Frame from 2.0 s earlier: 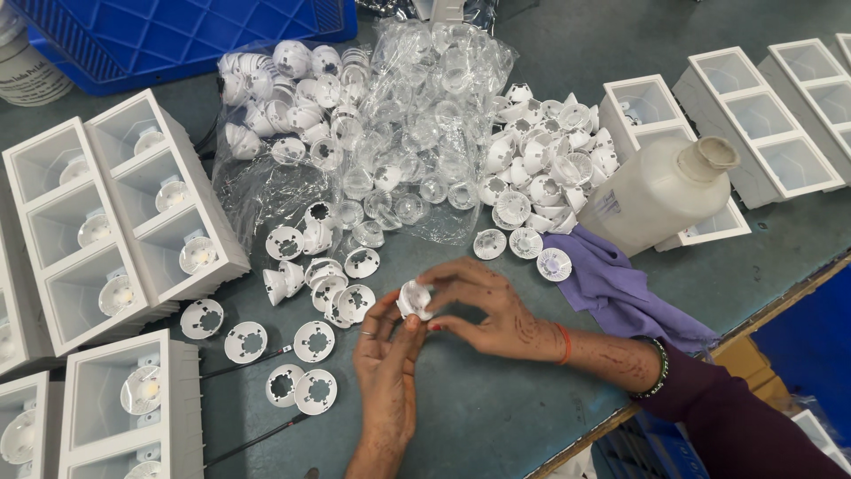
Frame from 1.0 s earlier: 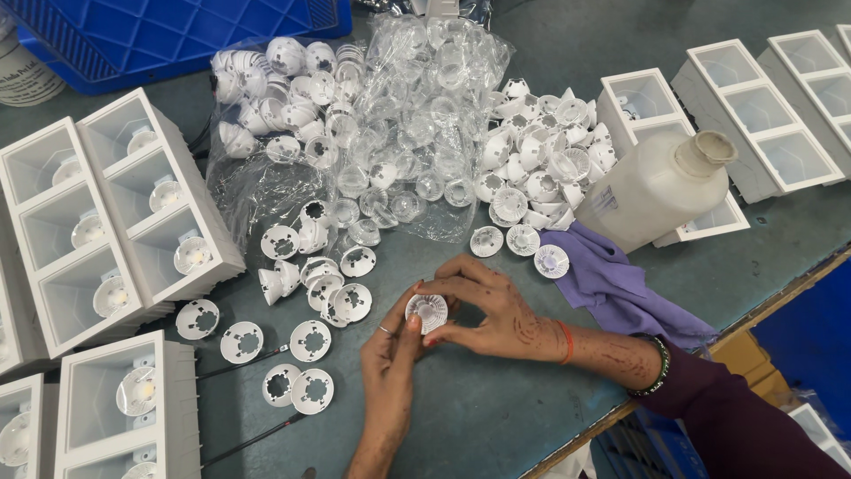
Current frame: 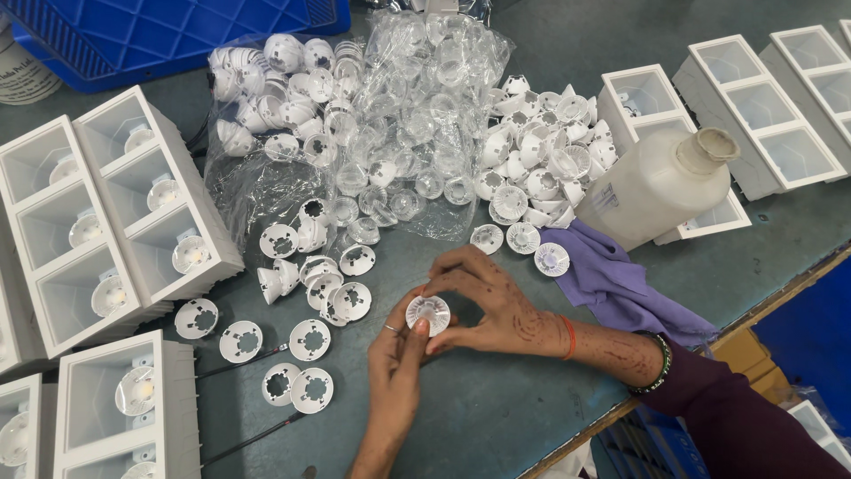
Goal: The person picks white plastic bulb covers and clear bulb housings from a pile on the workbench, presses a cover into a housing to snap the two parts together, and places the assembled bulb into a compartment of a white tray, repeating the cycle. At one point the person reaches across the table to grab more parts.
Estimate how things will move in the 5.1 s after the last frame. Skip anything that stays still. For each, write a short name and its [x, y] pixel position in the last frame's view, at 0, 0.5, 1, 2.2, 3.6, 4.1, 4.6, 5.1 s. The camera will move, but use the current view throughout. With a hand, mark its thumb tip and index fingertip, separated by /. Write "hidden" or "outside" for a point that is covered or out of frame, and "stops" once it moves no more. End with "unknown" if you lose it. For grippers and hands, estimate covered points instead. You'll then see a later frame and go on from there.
white plastic bulb cover: [427, 315] [426, 316] [429, 319] [420, 342] [408, 324] [401, 324] [401, 315] [404, 307]
left hand: [424, 322]/[427, 289] [423, 324]/[415, 300] [427, 327]/[421, 293] [437, 342]/[415, 298] [429, 338]/[392, 311] [413, 338]/[395, 301] [414, 338]/[386, 291] [408, 333]/[392, 290]
right hand: [432, 350]/[427, 289] [439, 312]/[420, 288] [440, 313]/[446, 303] [432, 341]/[412, 332] [430, 313]/[399, 297] [439, 302]/[415, 283] [429, 333]/[406, 289] [428, 335]/[414, 282]

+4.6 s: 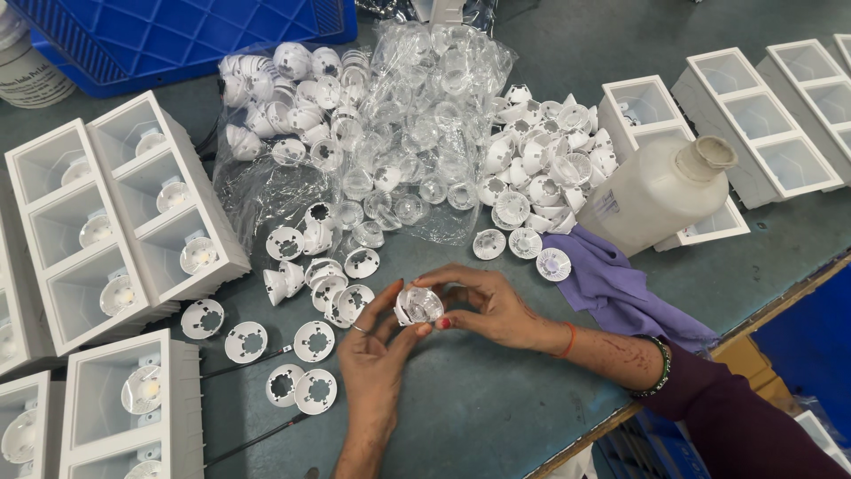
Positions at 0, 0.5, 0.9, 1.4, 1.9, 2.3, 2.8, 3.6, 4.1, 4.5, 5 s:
white plastic bulb cover: [411, 307] [414, 299] [417, 302] [429, 305] [430, 306] [432, 305] [436, 313] [430, 317] [426, 315] [424, 307] [424, 303]
left hand: [424, 329]/[397, 284] [418, 324]/[402, 283] [417, 324]/[405, 285] [415, 323]/[413, 293] [414, 321]/[415, 290] [415, 320]/[414, 291] [427, 328]/[422, 294] [421, 318]/[420, 295] [419, 316]/[416, 294] [415, 309]/[413, 284] [418, 308]/[414, 285]
right hand: [439, 324]/[417, 282] [438, 325]/[426, 273] [435, 337]/[424, 281] [437, 336]/[426, 282] [436, 337]/[428, 284] [436, 336]/[429, 281] [440, 352]/[440, 288] [435, 324]/[406, 286] [442, 318]/[406, 293] [434, 318]/[405, 268] [441, 309]/[405, 277]

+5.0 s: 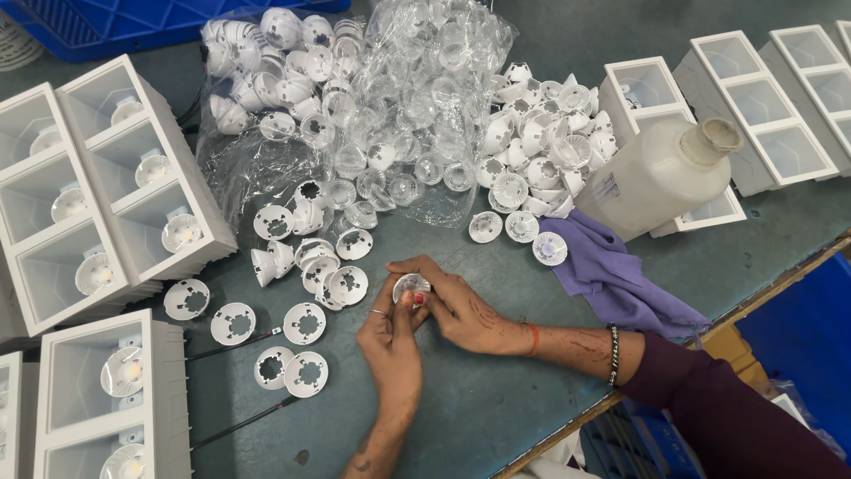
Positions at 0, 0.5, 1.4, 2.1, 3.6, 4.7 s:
white plastic bulb cover: [347, 285] [347, 285] [347, 285] [347, 285] [347, 285] [386, 300]
left hand: [405, 296]/[402, 273] [401, 290]/[405, 268] [400, 301]/[407, 290] [426, 328]/[432, 319] [415, 338]/[416, 327] [390, 297]/[384, 294]
right hand: [428, 297]/[392, 265] [419, 296]/[387, 265] [476, 212]/[477, 208] [515, 171]/[511, 146] [449, 262]/[433, 250] [431, 299]/[424, 290]

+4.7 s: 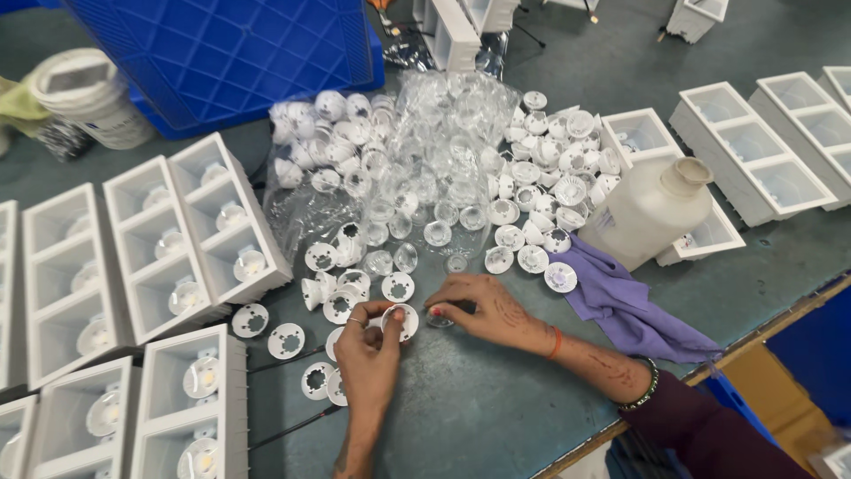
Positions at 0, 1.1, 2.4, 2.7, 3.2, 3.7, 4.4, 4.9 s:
white plastic bulb cover: [400, 322] [387, 306] [436, 317] [439, 316] [443, 325] [431, 325] [428, 324] hidden
clear bulb housing: [439, 314] [439, 297] [437, 309] [438, 309] [442, 320] [428, 321] [424, 317] hidden
left hand: [398, 309]/[393, 307] [371, 302]/[374, 280] [415, 318]/[424, 292] [417, 316]/[427, 291] [425, 323]/[438, 300] [424, 324]/[432, 303] [420, 320]/[416, 303] [415, 324]/[406, 305]
right hand: [437, 314]/[431, 306] [442, 333]/[427, 280] [440, 336]/[431, 288] [441, 333]/[432, 288] [443, 353]/[442, 301] [442, 330]/[413, 293] [430, 322]/[403, 295] [472, 255]/[456, 233]

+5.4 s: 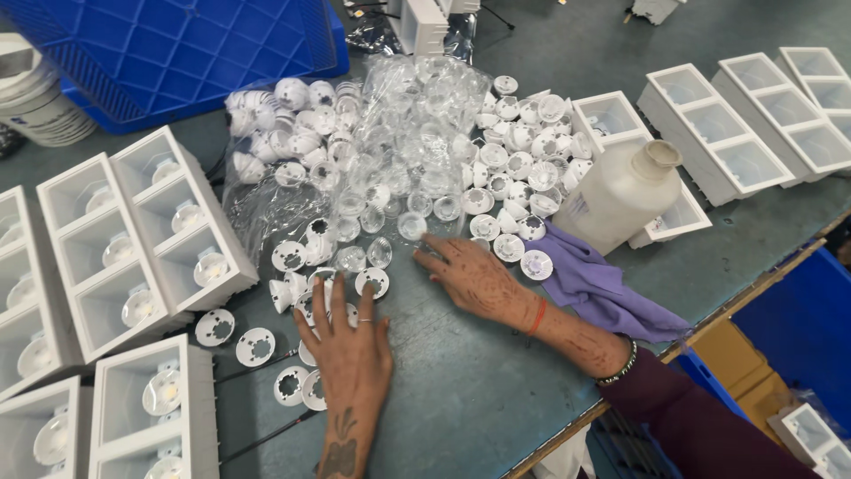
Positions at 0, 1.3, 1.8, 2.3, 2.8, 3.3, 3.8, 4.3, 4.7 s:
white plastic bulb cover: [372, 282] [387, 309] [393, 297] [402, 304] stops
left hand: [380, 320]/[369, 288] [395, 320]/[389, 311] [393, 316]/[380, 281] [385, 309]/[390, 285] [383, 311]/[393, 287] [384, 312]/[394, 288] [391, 312]/[395, 286] [390, 316]/[379, 283] [387, 311]/[390, 289]
right hand: [434, 284]/[419, 258] [433, 326]/[419, 288] [433, 317]/[409, 278] [430, 328]/[411, 288] [425, 333]/[408, 287] [427, 336]/[415, 285] [423, 330]/[419, 301] [423, 329]/[417, 298] [423, 332]/[410, 296]

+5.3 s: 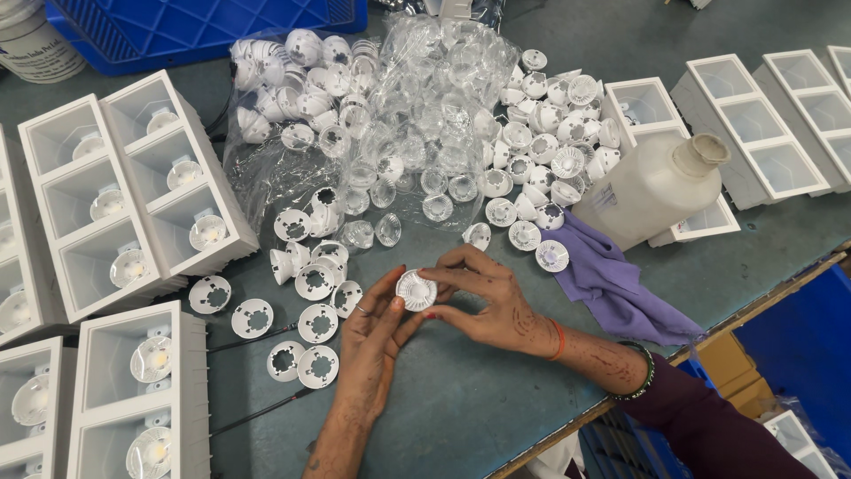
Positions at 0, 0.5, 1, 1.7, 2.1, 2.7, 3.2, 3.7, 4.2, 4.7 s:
left hand: [397, 300]/[402, 270] [389, 299]/[391, 272] [396, 302]/[395, 272] [400, 302]/[404, 274] [399, 302]/[408, 277] [401, 305]/[411, 275] [404, 304]/[419, 276] [413, 303]/[422, 276] [415, 304]/[416, 275] [411, 308]/[405, 281]
right hand: [430, 316]/[418, 272] [430, 316]/[417, 290] [427, 325]/[416, 279] [427, 322]/[422, 270] [425, 321]/[434, 273] [423, 327]/[430, 278] [426, 333]/[438, 284] [433, 334]/[414, 263] [437, 308]/[409, 264] [434, 306]/[400, 276]

